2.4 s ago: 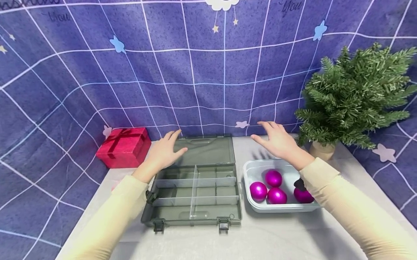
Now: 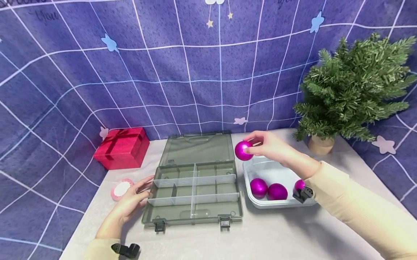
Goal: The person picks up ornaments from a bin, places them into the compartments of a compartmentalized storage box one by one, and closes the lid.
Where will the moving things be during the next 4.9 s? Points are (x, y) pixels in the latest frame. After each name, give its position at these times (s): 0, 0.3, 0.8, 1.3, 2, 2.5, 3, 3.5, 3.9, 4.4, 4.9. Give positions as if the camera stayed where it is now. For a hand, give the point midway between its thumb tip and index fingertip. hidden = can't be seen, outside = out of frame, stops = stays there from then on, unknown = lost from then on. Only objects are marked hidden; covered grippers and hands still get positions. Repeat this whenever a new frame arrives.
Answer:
magenta ball ornament: (244, 150) (221, 148) (188, 156) (170, 168) (167, 174) (167, 175) (172, 175) stops
right hand: (240, 146) (218, 144) (184, 154) (165, 168) (161, 173) (161, 173) (162, 165) (178, 160) (208, 165) (234, 171) (246, 176)

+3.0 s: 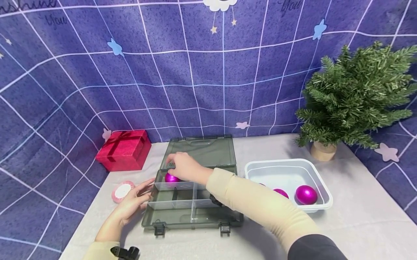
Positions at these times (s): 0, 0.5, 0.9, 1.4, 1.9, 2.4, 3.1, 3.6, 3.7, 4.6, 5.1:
magenta ball ornament: (262, 185) (262, 185) (262, 185) (262, 185) (262, 185) (260, 192) (260, 192) (259, 181) (259, 179) (210, 164) (187, 165)
right hand: (163, 168) (180, 163) (210, 168) (236, 175) (247, 180) (247, 188) (252, 192) (252, 181) (252, 177) (205, 164) (181, 163)

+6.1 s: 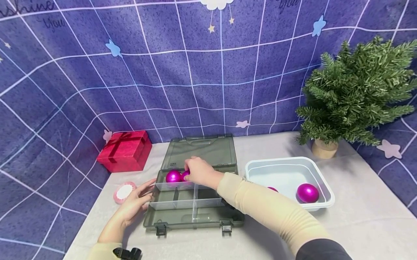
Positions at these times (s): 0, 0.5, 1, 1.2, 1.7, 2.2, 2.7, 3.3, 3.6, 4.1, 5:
magenta ball ornament: (272, 190) (272, 190) (272, 190) (272, 190) (272, 190) (272, 190) (275, 194) (272, 187) (263, 175) (240, 165) (211, 166)
right hand: (181, 175) (183, 173) (195, 168) (206, 167) (243, 167) (262, 178) (266, 191) (266, 187) (259, 175) (237, 165) (207, 165)

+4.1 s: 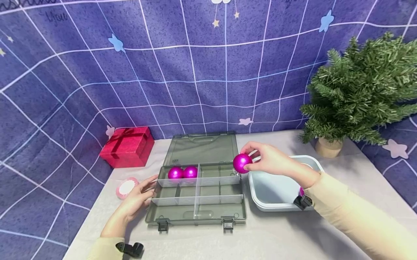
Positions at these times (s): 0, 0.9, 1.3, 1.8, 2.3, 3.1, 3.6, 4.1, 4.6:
magenta ball ornament: (242, 163) (213, 164) (214, 170) (209, 172) stops
right hand: (239, 162) (210, 162) (211, 167) (213, 173) (229, 165) (279, 184) (293, 190) (300, 191) (295, 189)

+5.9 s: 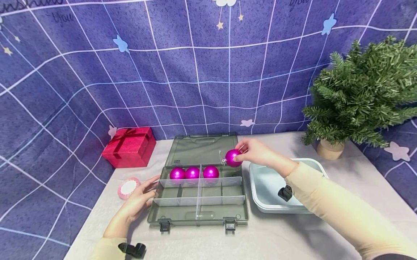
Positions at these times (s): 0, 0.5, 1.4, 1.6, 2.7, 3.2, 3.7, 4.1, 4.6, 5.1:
magenta ball ornament: (234, 158) (231, 168) (229, 173) stops
translucent gray storage box lid: (203, 149) (203, 149) (203, 149) (203, 149) (203, 149) (203, 150) (202, 141) (199, 138) (196, 145) (195, 158)
left hand: (154, 185) (153, 185) (152, 175) (151, 165) (160, 144) (159, 141) (155, 133) (149, 133) (138, 139) (136, 156)
right hand: (231, 156) (227, 166) (227, 166) (227, 163) (237, 139) (234, 139) (236, 131) (238, 130) (242, 139) (245, 158)

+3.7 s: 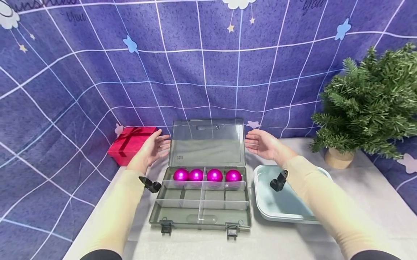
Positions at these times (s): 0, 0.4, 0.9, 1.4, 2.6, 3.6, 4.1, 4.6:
translucent gray storage box lid: (207, 144) (205, 141) (202, 147) (201, 161) (204, 195) stops
left hand: (161, 134) (155, 133) (144, 139) (142, 156) (144, 198) (223, 218) stops
right hand: (242, 135) (245, 134) (248, 143) (251, 163) (248, 203) (245, 207) (249, 220) (238, 244)

